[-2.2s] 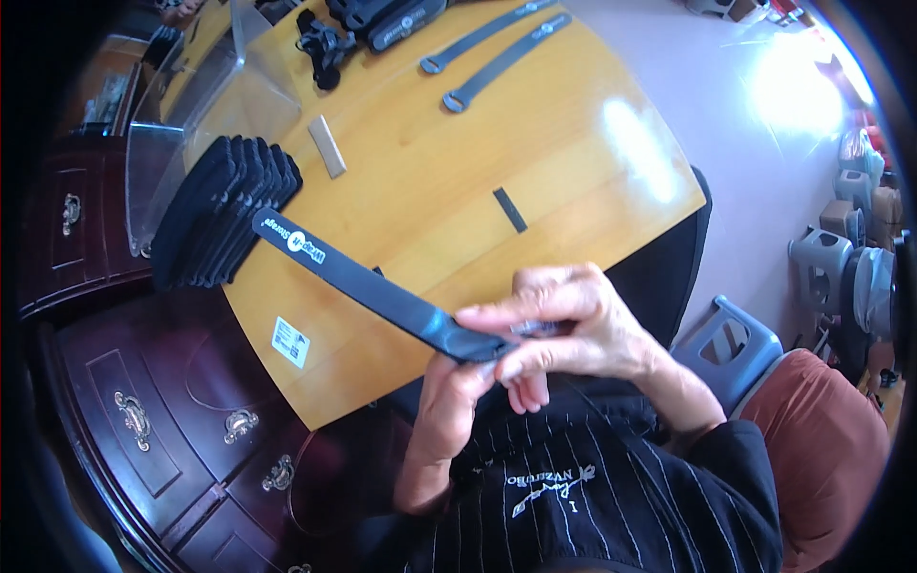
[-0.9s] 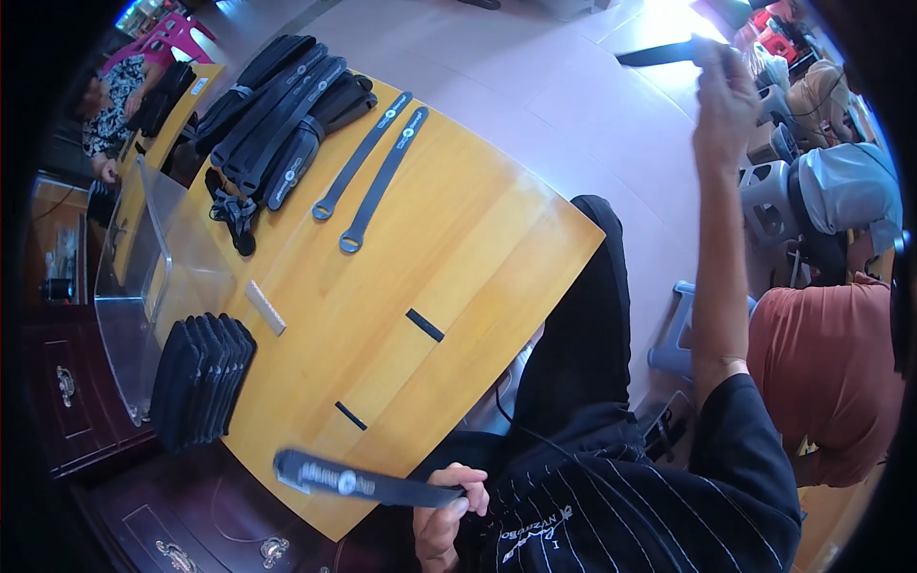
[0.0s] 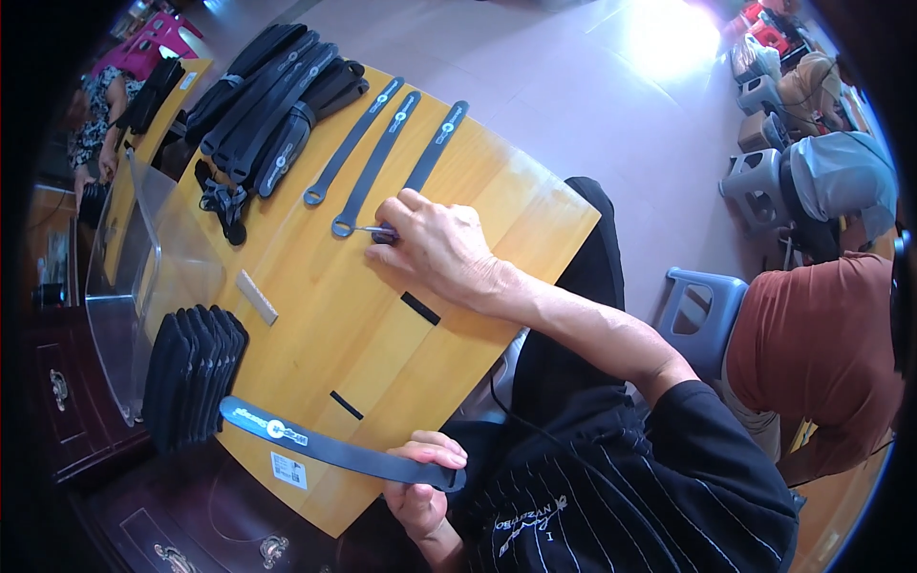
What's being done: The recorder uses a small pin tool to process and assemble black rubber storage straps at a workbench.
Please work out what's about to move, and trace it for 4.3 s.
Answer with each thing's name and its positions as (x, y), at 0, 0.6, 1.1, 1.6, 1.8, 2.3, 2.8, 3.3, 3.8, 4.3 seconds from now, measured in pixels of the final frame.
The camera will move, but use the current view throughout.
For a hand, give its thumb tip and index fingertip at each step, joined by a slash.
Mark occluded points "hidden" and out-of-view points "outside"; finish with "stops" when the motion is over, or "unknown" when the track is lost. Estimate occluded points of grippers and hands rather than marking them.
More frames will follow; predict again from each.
stack of black straps: (344, 453) (340, 459) (357, 466) (358, 465) (366, 469) (396, 466) (400, 458) (387, 467) (336, 453) (363, 448)
small metal pin tool: (378, 231) (423, 419) (419, 408) (412, 409) (411, 409) (393, 396) (390, 378) (407, 373) (427, 414) (463, 360)
single black strap with logo: (428, 160) (410, 175) stops
left hand: (420, 491)/(422, 448) (380, 438)/(330, 428) (403, 417)/(348, 416) (397, 416)/(346, 417) (398, 416)/(349, 423) (388, 401)/(361, 421) (386, 390)/(364, 409) (405, 410)/(374, 414) (426, 431)/(392, 398) (457, 426)/(438, 406)
right hand: (377, 246)/(390, 220) (452, 425)/(431, 406) (448, 417)/(425, 400) (441, 415)/(416, 401) (440, 412)/(417, 399) (421, 403)/(397, 384) (413, 388)/(389, 361) (431, 374)/(405, 351) (477, 414)/(423, 401) (479, 398)/(432, 389)

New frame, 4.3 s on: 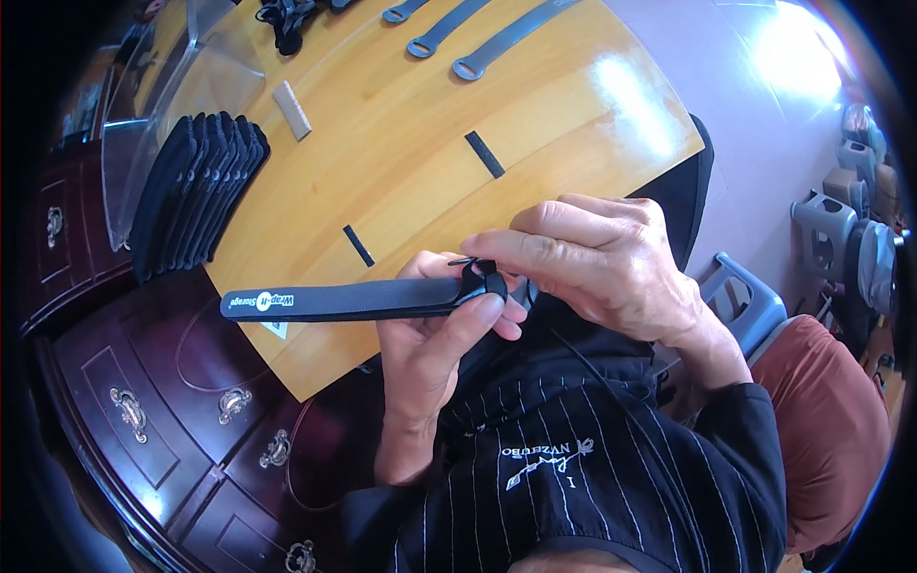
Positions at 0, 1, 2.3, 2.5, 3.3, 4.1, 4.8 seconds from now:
stack of black straps: (365, 299) (539, 239) (336, 290) (345, 322) (354, 325) (354, 315) (376, 341)
small metal pin tool: (540, 218) (700, 101) (498, 98) (499, 91) (437, 276) (439, 280) (451, 264)
single black strap with logo: hidden (588, 206) (582, 60) (562, 65) stops
left hand: (492, 306)/(477, 274) (532, 392)/(548, 407) (409, 357)/(419, 304) (404, 351)/(384, 290) (399, 291)/(358, 274) (396, 294)/(355, 272) (417, 296)/(360, 288)
right hand: (530, 280)/(483, 245) (643, 132)/(625, 139) (502, 107)/(526, 102) (504, 111)/(532, 95) (471, 298)/(451, 266) (473, 298)/(453, 267) (482, 285)/(466, 259)

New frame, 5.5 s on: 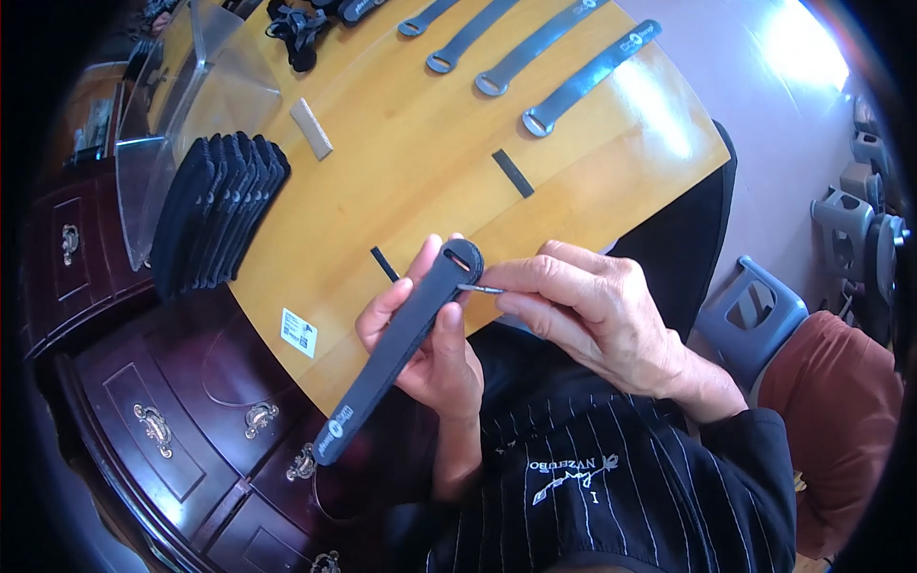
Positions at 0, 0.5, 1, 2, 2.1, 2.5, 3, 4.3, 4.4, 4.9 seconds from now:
stack of black straps: (400, 341) (407, 349) (424, 369) (441, 366) (447, 368) (399, 349) (404, 338) (444, 355) (444, 351) (431, 292)
small metal pin tool: (481, 289) (481, 289) (478, 289) (488, 278) (483, 273) (491, 258) (486, 277) (479, 253) (481, 254) (464, 256)
left hand: (444, 298)/(402, 283) (448, 302)/(403, 292) (461, 312)/(412, 315) (469, 300)/(419, 306) (470, 295)/(423, 304) (439, 294)/(400, 282) (456, 281)/(424, 267) (465, 276)/(430, 279) (467, 275)/(433, 277) (456, 282)/(419, 271)
right hand: (514, 305)/(498, 275) (513, 311)/(496, 279) (510, 309)/(491, 278) (517, 300)/(503, 277) (515, 293)/(505, 273) (517, 281)/(500, 263) (521, 297)/(514, 273) (508, 266)/(496, 242) (510, 269)/(492, 257) (492, 266)/(475, 249)

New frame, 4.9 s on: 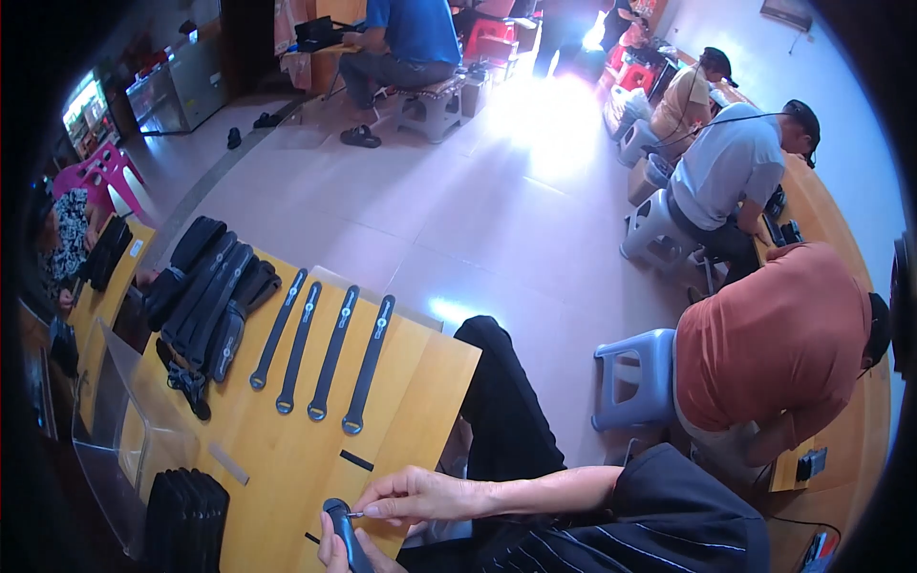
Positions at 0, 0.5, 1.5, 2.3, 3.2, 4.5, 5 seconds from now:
left hand: (359, 531)/(334, 533) (350, 544)/(335, 542) (345, 545)/(330, 538) (373, 529)/(358, 517) (366, 535)/(344, 525) (366, 532)/(353, 520) (378, 528)/(368, 522)
right hand: (373, 513)/(361, 507) (356, 525)/(353, 528) (367, 517)/(344, 510) (395, 524)/(375, 515) (388, 542)/(366, 529) (387, 536)/(368, 521) (389, 529)/(372, 518)

